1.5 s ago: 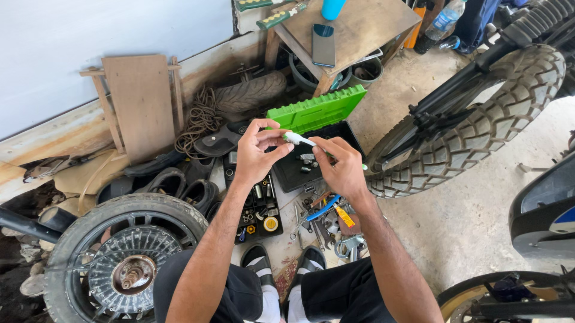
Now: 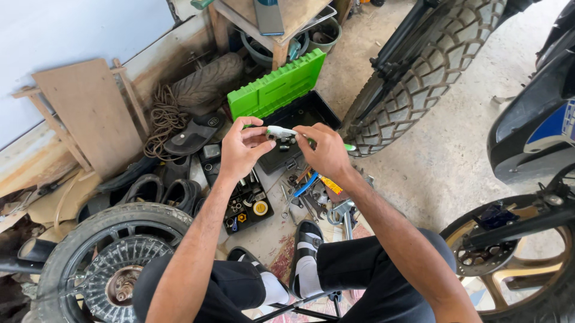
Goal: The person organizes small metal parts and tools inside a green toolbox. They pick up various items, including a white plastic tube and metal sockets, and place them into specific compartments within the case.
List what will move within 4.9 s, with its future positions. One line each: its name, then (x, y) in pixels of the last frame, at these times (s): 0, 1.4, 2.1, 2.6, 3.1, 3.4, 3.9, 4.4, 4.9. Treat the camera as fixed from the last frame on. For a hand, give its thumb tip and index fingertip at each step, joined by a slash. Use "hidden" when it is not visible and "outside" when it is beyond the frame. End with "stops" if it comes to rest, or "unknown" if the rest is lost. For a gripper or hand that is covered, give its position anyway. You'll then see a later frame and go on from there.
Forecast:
white and green toothbrush: (308, 138) (237, 208) (260, 164) (306, 135) (310, 139) (310, 139) (310, 141) (307, 142) (299, 131)
short metal socket: hidden (283, 136) (283, 136) (283, 136) hidden hidden hidden (280, 133) (274, 124)
left hand: (272, 144)/(261, 124) (215, 178)/(211, 171) (228, 180)/(225, 174) (270, 160)/(268, 154) (286, 148)/(286, 140) (290, 142)/(290, 139) (289, 144)/(289, 141) (283, 137)/(279, 134) (278, 134)/(272, 124)
right hand: (299, 138)/(297, 129) (234, 212)/(235, 211) (258, 168)/(258, 167) (305, 137)/(306, 138) (306, 139)/(309, 140) (307, 141)/(310, 141) (305, 142)/(309, 141) (302, 142)/(304, 139) (294, 132)/(295, 128)

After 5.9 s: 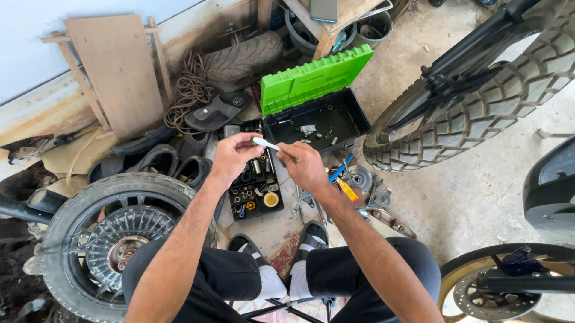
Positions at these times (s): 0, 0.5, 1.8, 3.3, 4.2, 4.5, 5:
white and green toothbrush: (289, 155) (300, 133) (298, 131) (302, 136) (293, 140) (288, 145) (283, 147)
short metal socket: (255, 144) (262, 139) (254, 121) (261, 130) (257, 140) (257, 134) (256, 129)
left hand: (260, 150)/(261, 138) (264, 148)/(267, 134) (252, 126)/(253, 118) (262, 138)/(263, 123) (253, 128)/(251, 149) (251, 129)/(256, 142) (259, 135)/(254, 125)
right hand: (277, 153)/(278, 143) (289, 142)/(284, 133) (288, 130)/(288, 123) (288, 137)/(286, 128) (283, 147)/(276, 137) (280, 146)/(277, 135) (278, 147)/(273, 149)

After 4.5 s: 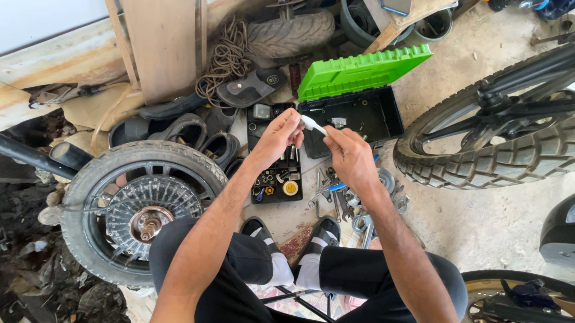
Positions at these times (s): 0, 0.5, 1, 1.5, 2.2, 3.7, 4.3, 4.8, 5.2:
short metal socket: (299, 121) (300, 115) (302, 124) (298, 124) (296, 138) (301, 119) (297, 121) stops
left hand: (295, 115)/(297, 129) (302, 123)/(299, 111) (301, 123)/(303, 118) (294, 117)/(302, 130) (304, 128)/(294, 143) (305, 127)/(292, 115) (302, 129)/(292, 118) stops
right hand: (325, 139)/(325, 127) (323, 140)/(315, 140) (325, 140)/(325, 130) (326, 140)/(325, 129) (338, 152)/(317, 137) (328, 141)/(325, 129) (328, 143)/(326, 131) (322, 145)/(316, 137) (321, 145)/(318, 136)

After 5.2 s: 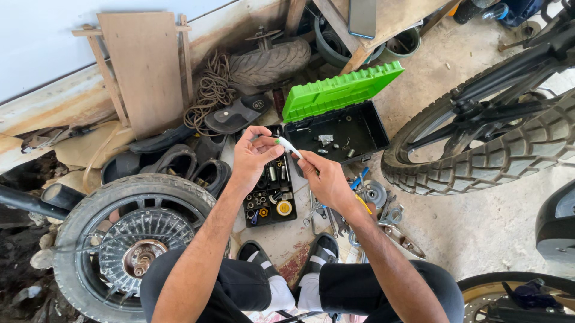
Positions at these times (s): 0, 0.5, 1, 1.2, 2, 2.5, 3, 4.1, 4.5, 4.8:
white and green toothbrush: (306, 162) (305, 163) (307, 163) (307, 163) (298, 171) (278, 208) (279, 186) (340, 154) stops
short metal socket: (274, 141) (275, 141) (275, 144) (277, 143) (277, 156) hidden hidden hidden hidden hidden
left hand: (279, 148)/(269, 135) (281, 150)/(271, 137) (284, 154)/(272, 138) (284, 155)/(274, 140) (282, 167)/(279, 150) (273, 164)/(266, 153) (272, 169)/(265, 158) (305, 167)/(302, 161) (315, 160)/(322, 145) (320, 152)/(325, 145)
right hand: (299, 161)/(296, 153) (298, 162)/(295, 152) (300, 164)/(298, 153) (300, 163)/(299, 152) (288, 159)/(285, 168) (262, 190)/(261, 196) (270, 186)/(273, 190) (338, 156)/(341, 156) stops

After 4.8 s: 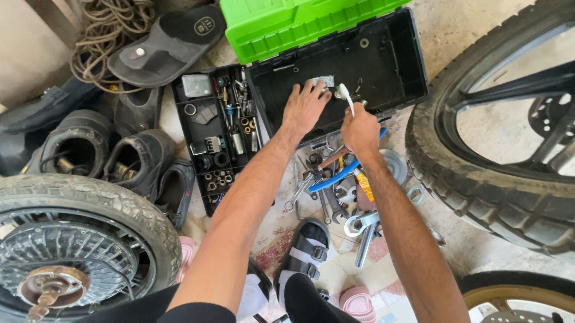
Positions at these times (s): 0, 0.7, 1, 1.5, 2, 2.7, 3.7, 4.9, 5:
white and green toothbrush: (353, 110) (352, 111) (355, 121) (364, 169) (366, 180) hidden (352, 166) stops
chrome metal socket: (317, 107) (316, 103) (318, 116) (345, 183) hidden hidden hidden hidden hidden
left hand: (317, 104)/(326, 94) (316, 125)/(321, 108) (326, 126)/(322, 112) (345, 193)/(346, 180) (339, 201)/(340, 200) (293, 130)/(299, 126) (293, 123)/(291, 117) (337, 93)/(333, 86) (338, 89)/(335, 80)
right hand: (349, 111)/(349, 112) (349, 114)/(348, 113) (350, 123)/(347, 121) (361, 172)/(357, 166) (361, 185)/(365, 181) (343, 151)/(346, 145) (341, 113)/(339, 97) (358, 66)/(363, 57) (359, 61)/(364, 51)

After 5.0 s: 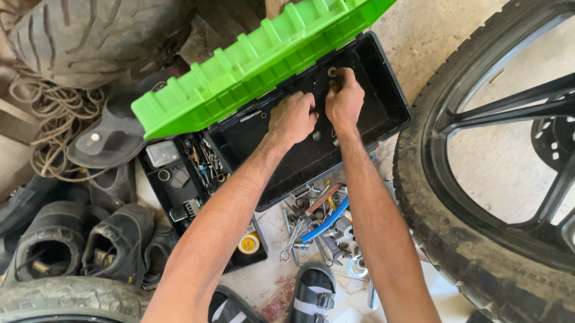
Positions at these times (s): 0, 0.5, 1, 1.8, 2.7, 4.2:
small metal washer: (332, 72) (332, 79) (317, 85) (238, 152) hidden hidden
left hand: (316, 117)/(311, 107) (306, 127)/(312, 100) (308, 116)/(304, 93) (235, 155)/(238, 146) (225, 183)/(224, 176) (222, 169)/(223, 159)
right hand: (334, 81)/(336, 71) (330, 81)/(336, 73) (318, 86)/(322, 92) (238, 154)/(246, 156) (225, 159)/(223, 141) (259, 137)/(258, 132)

